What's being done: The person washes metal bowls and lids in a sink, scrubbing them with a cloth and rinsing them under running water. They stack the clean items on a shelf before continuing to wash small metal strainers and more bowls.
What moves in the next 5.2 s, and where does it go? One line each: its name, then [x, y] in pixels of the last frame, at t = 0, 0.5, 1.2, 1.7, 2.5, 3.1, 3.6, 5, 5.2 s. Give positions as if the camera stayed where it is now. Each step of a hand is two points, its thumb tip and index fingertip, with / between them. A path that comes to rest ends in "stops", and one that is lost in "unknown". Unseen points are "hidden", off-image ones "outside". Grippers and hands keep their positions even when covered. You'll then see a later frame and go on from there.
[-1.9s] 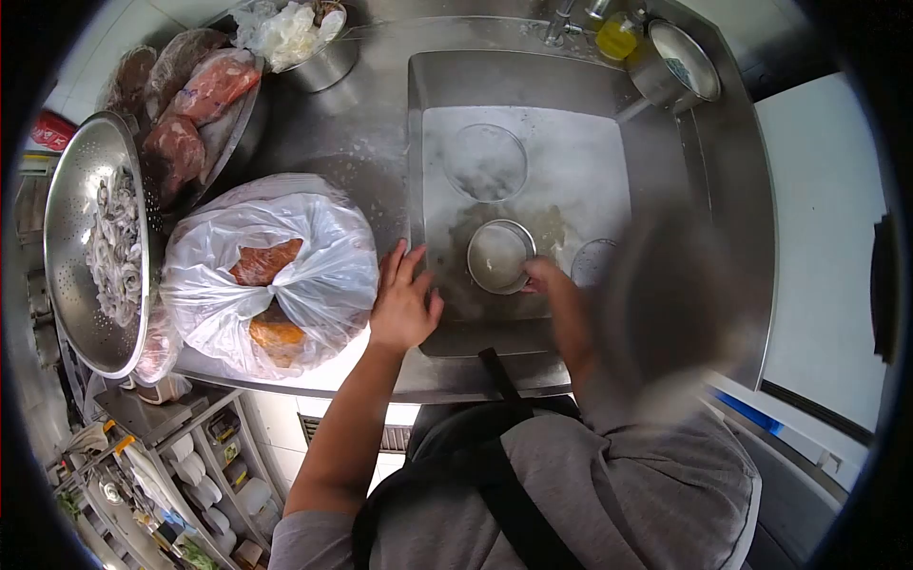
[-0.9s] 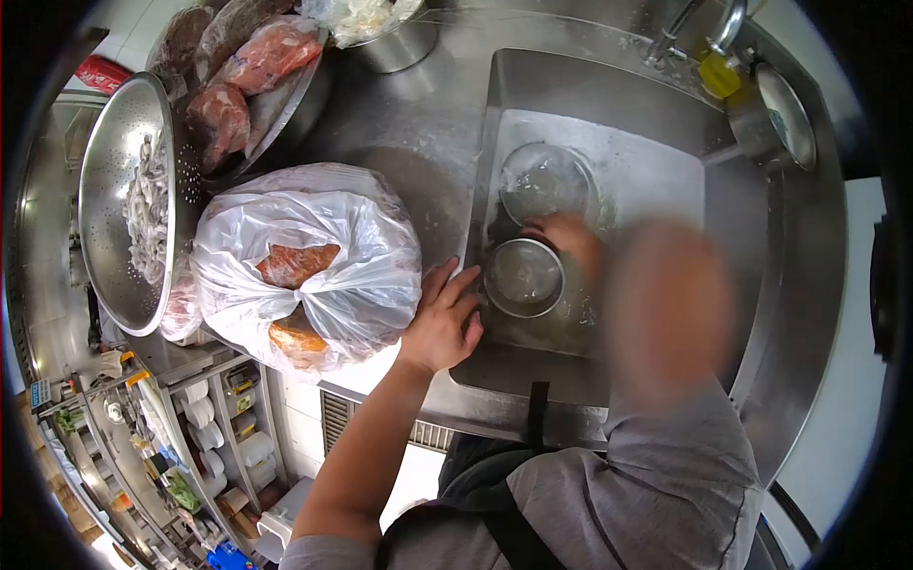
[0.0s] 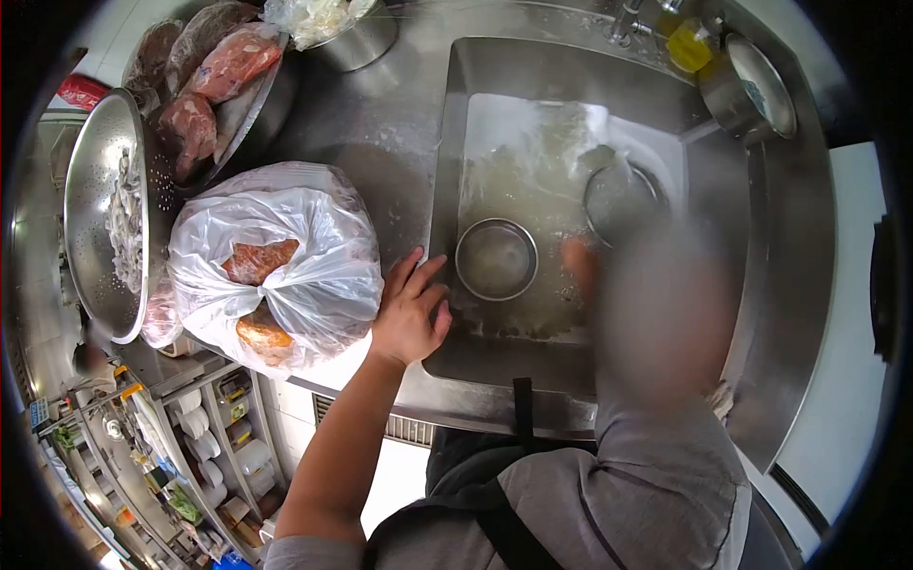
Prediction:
right hand: [561, 246]/[563, 245] [573, 238]/[575, 237] [574, 222]/[574, 220] outside [562, 233]/[565, 232] [566, 236]/[569, 227] [567, 230]/[571, 231] [681, 402]/[701, 394] [677, 400]/[696, 389]

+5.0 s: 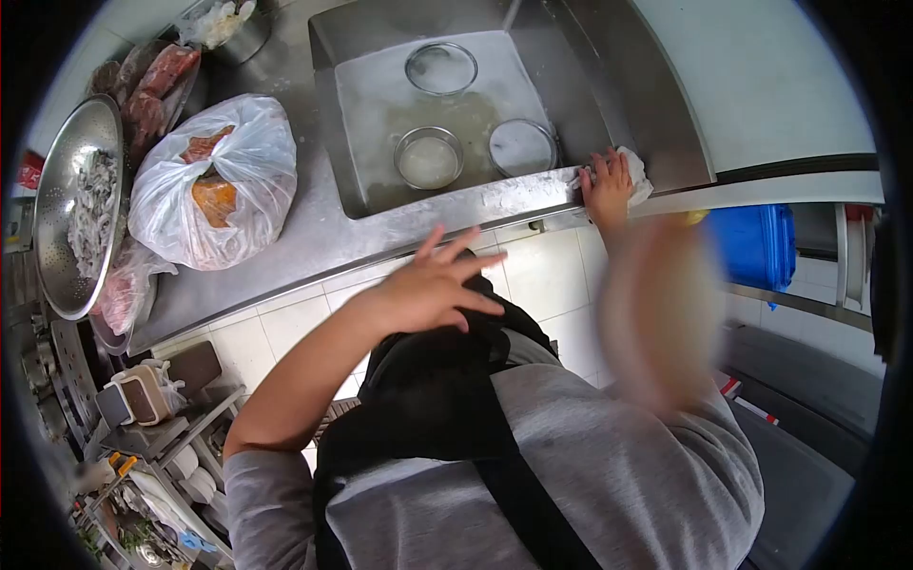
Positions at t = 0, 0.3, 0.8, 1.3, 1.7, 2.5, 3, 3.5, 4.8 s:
left hand: [460, 325]/[497, 308] [464, 304]/[469, 297] [415, 313]/[401, 305] [385, 322]/[384, 317] [349, 424]/[358, 415] [342, 391]/[343, 368] [347, 384]/[343, 363] [364, 340]/[370, 307] [347, 210]/[334, 197]
right hand: [584, 166]/[596, 150] [581, 169]/[591, 154] [586, 167]/[592, 156] [586, 167]/[591, 157] [585, 166]/[591, 157] [586, 167]/[592, 158] [588, 167]/[593, 158] [588, 163]/[591, 151] [518, 116]/[513, 110]

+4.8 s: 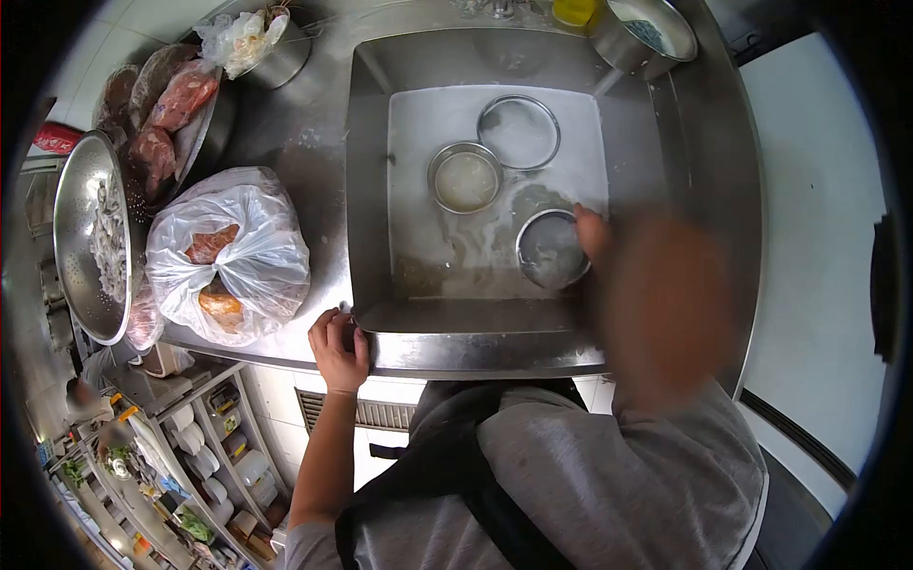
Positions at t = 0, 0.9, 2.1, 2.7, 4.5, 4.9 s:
small steel bowl: [553, 249] [572, 180] stops
small perforated steel strainer: hidden [535, 240] [542, 243] [529, 216] [503, 224] [437, 206]
green scrubbing cloth: [645, 34] [645, 34] [677, 64] [505, 212] hidden [594, 266]
left hand: [357, 328]/[346, 311] [356, 330]/[348, 314] [514, 232]/[506, 227] [493, 212]/[489, 190] [480, 219]/[472, 219] [431, 214]/[412, 189]
right hand: [580, 213]/[577, 203] [568, 225]/[572, 207] [693, 59]/[678, 55] [516, 225]/[510, 203] [518, 203]/[508, 203] [602, 247]/[592, 244]

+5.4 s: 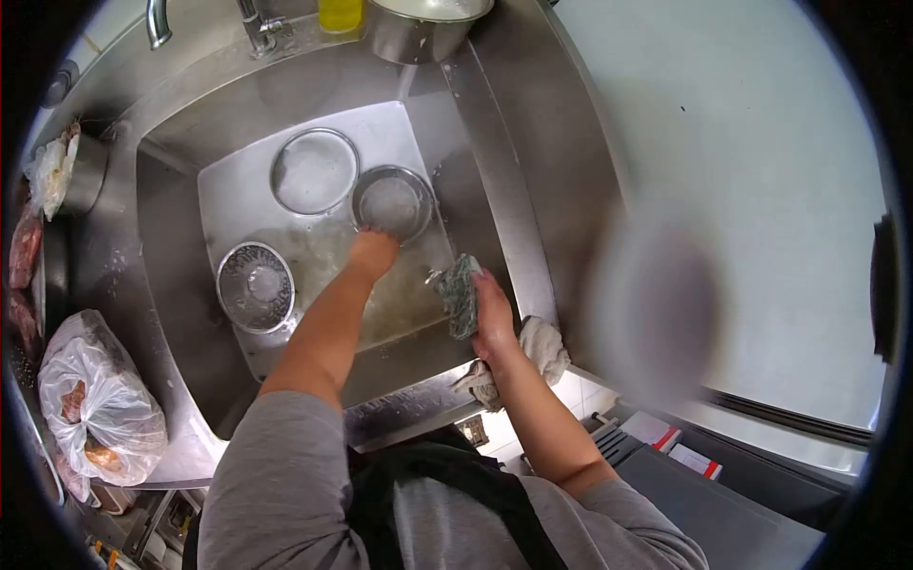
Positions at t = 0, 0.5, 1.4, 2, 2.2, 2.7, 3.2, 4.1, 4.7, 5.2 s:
small steel bowl: [392, 205] [380, 284] [327, 303] [329, 302] [265, 298] [233, 294] stops
small steel bowl: hidden hidden hidden hidden hidden hidden hidden [343, 289] [351, 313] [360, 276]
green scrubbing cloth: [459, 295] [390, 237] [333, 336] [295, 303] [354, 279] [432, 307] [440, 306] [445, 308] [445, 306] [393, 255]
left hand: [393, 240]/[391, 238] [364, 264]/[379, 258] [263, 289]/[305, 277] [285, 327]/[286, 296] [243, 323]/[229, 296] [339, 265]/[326, 235] [326, 239]/[325, 232] [319, 294]/[323, 285] [316, 309]/[333, 277] [324, 278]/[316, 247]
right hand: [474, 270]/[462, 262] [397, 210]/[395, 205] [319, 335]/[329, 315] [304, 311]/[298, 296] [362, 310]/[358, 295] [429, 321]/[430, 296] [430, 315]/[437, 290] [436, 310]/[445, 287] [437, 309]/[447, 286] [394, 275]/[395, 246]

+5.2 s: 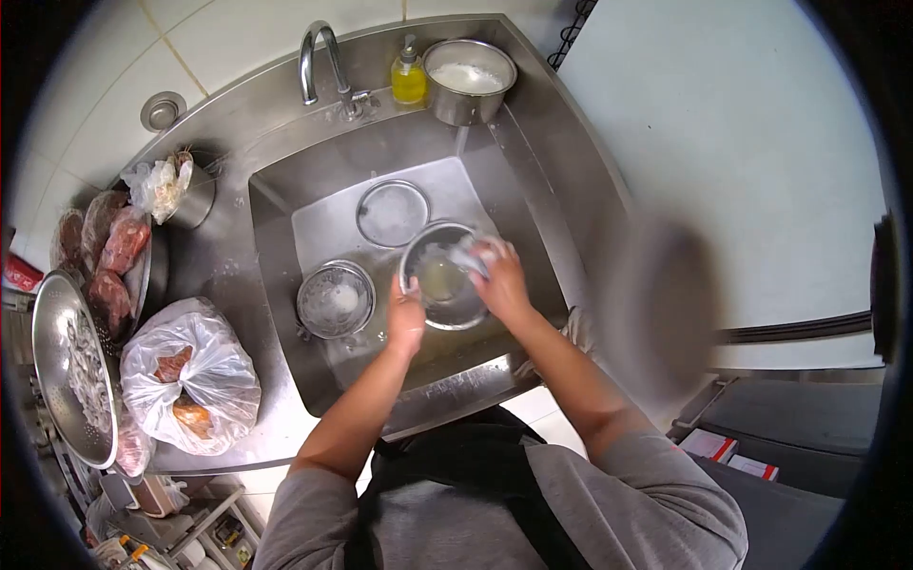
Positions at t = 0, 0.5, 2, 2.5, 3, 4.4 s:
small steel bowl: [434, 278] [434, 278] [434, 278] [434, 278] [434, 278] [445, 255]
small steel bowl: [447, 275] [434, 282] [405, 313] [395, 297] [355, 288] [337, 296]
green scrubbing cloth: [471, 256] [432, 291] [414, 298] [367, 312] [395, 231] [469, 282]
left hand: [420, 277]/[414, 255] [407, 275]/[405, 263] [411, 295]/[423, 286] [409, 294]/[419, 279] [326, 284]/[317, 286] [426, 262]/[432, 234]
right hand: [472, 271]/[473, 249] [438, 283]/[439, 278] [422, 300]/[411, 280] [372, 330]/[360, 309] [393, 231]/[387, 204] [483, 273]/[483, 262]

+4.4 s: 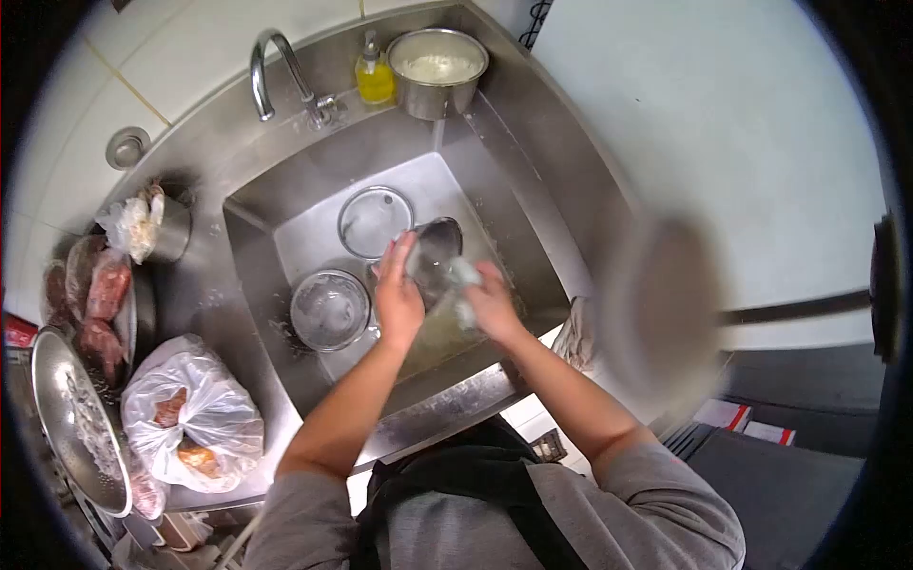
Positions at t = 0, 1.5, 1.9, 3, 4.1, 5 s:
small steel bowl: [432, 261] [425, 350] [441, 331] [429, 347] [455, 327] [382, 344]
green scrubbing cloth: [462, 285] [401, 291] [402, 265] [386, 294] [408, 305] [434, 307]
left hand: [413, 270]/[417, 240] [373, 295]/[365, 271] [400, 307]/[372, 266] [401, 327]/[381, 284] [405, 297]/[405, 285] [416, 288]/[441, 300]
right hand: [476, 274]/[474, 262] [415, 305]/[410, 290] [420, 273]/[412, 257] [400, 295]/[387, 288] [423, 301]/[424, 289] [429, 301]/[434, 276]

